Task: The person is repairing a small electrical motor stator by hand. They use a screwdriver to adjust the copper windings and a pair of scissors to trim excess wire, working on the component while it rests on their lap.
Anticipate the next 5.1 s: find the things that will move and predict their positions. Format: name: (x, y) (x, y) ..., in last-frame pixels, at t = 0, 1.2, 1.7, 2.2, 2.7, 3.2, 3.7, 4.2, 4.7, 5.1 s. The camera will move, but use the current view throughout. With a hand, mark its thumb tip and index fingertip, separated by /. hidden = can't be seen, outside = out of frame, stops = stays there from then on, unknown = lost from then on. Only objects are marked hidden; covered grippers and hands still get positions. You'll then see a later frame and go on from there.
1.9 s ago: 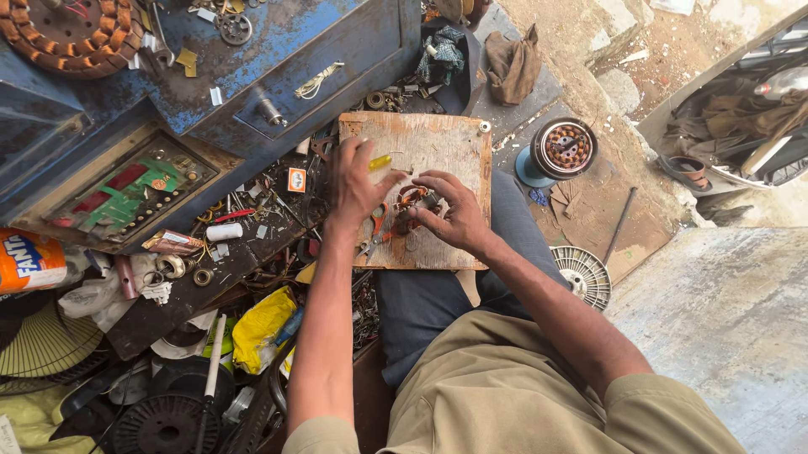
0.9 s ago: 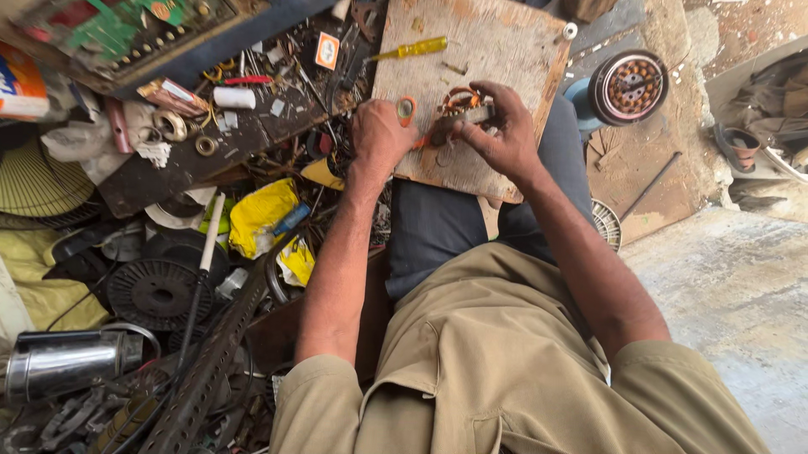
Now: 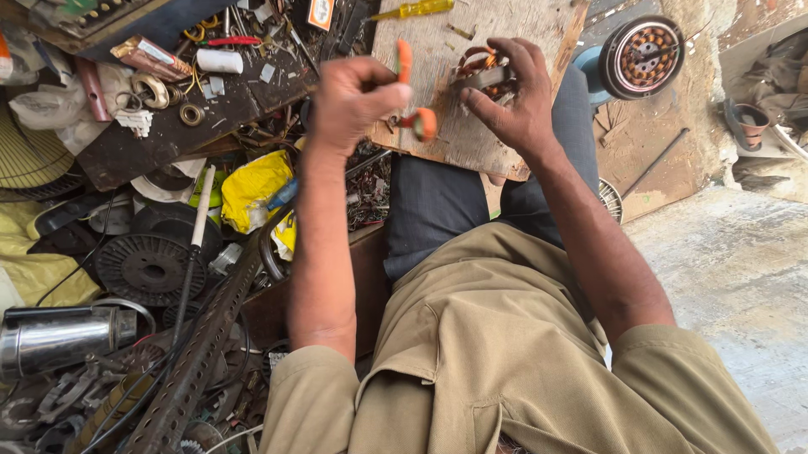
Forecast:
orange-handled scissors: (405, 107) (466, 250) (446, 259) (490, 224) (472, 213) (496, 184) (494, 172) (485, 169) (496, 166) (510, 86)
small copper-wound motor stator: (486, 76) hidden (471, 82) stops
small yellowish insulation strip: hidden (410, 182) (414, 185) (460, 179) (466, 180) (452, 157) (461, 124) (476, 125) (468, 122) (466, 131)
left hand: (403, 93)/(397, 91) (404, 183)/(404, 168) (406, 182)/(402, 167) (450, 176)/(436, 154) (455, 176)/(439, 153) (446, 155)/(443, 132) (452, 124)/(455, 111) (469, 124)/(452, 105) (460, 124)/(447, 106) (456, 130)/(458, 117)
right hand: (470, 94)/(493, 43) (493, 241)/(484, 232) (459, 270)/(448, 257) (502, 253)/(477, 187) (473, 243)/(461, 194) (492, 216)/(485, 166) (489, 206)/(484, 155) (484, 202)/(475, 152) (494, 183)/(494, 138) (519, 101)/(524, 95)

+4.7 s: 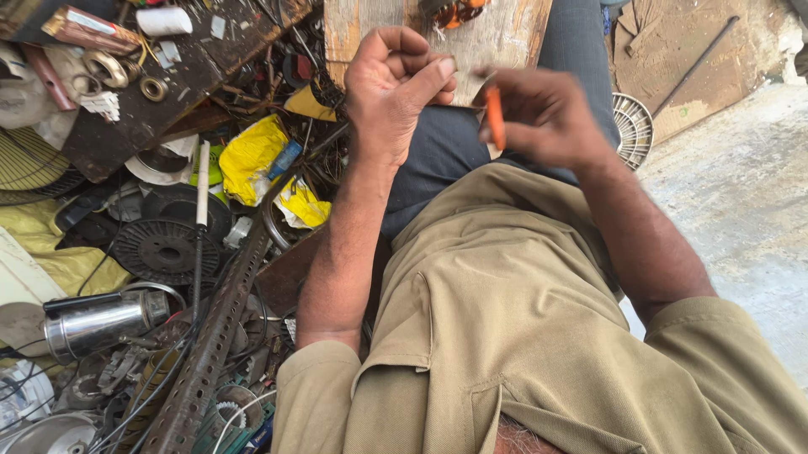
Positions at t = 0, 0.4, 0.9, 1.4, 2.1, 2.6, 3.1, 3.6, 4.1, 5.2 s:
orange-handled scissors: (494, 108) (507, 0) (559, 14) stops
small copper-wound motor stator: (454, 9) (454, 9) (454, 9) (454, 9) (462, 13) (443, 28) (447, 34) (454, 29) (456, 32) (467, 19)
small yellowish insulation strip: (452, 61) (452, 73) (486, 70) (493, 72) (487, 44) (485, 41) hidden hidden hidden hidden
left hand: (443, 66)/(425, 44) (439, 73)/(440, 57) (475, 78)/(476, 60) (490, 76)/(486, 61) (478, 12)/outside (454, 39)/outside (470, 14)/outside (472, 23)/outside (474, 28)/outside (473, 17)/outside
right hand: (492, 131)/(487, 74) (519, 18)/(524, 9) (490, 78)/(485, 57) (498, 82)/(501, 65) (490, 55)/(499, 41) (486, 54)/(495, 39) (486, 45)/(486, 39) (484, 41)/(487, 33) (482, 45)/(483, 37) (639, 141)/(614, 162)

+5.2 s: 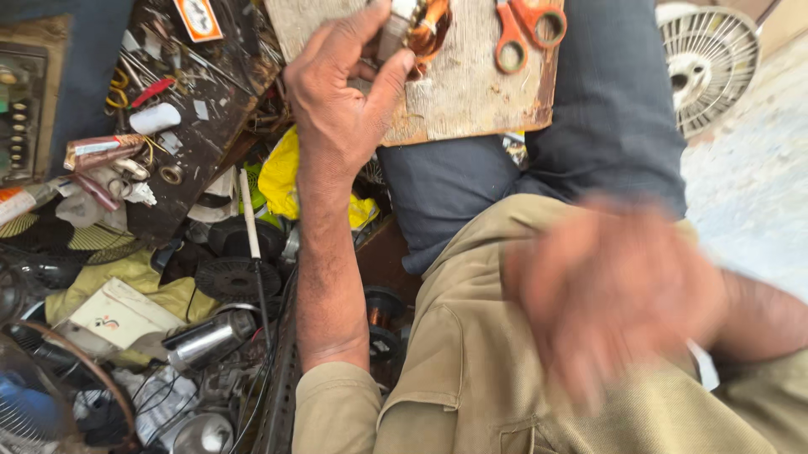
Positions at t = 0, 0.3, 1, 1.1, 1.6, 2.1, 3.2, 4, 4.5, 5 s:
small copper-wound motor stator: (414, 28) (392, 38) (507, 109) (511, 120) (528, 162) (507, 182) (533, 194) (529, 195) (487, 198) (496, 195)
left hand: (402, 54)/(383, 5) (375, 65)/(348, 19) (455, 169)/(424, 137) (382, 156)/(372, 135) (471, 209)/(487, 193) (472, 212)/(468, 198) (453, 250)/(451, 243) (444, 232)/(436, 222) (446, 218)/(451, 207) (455, 217)/(459, 202)
right hand: (548, 303)/(537, 304) outside (490, 102)/(472, 64) (497, 120)/(470, 79) (516, 171)/(483, 141) (497, 176)/(480, 171) (520, 204)/(487, 170) (513, 206)/(480, 172) (491, 201)/(459, 181) (493, 199)/(468, 181)

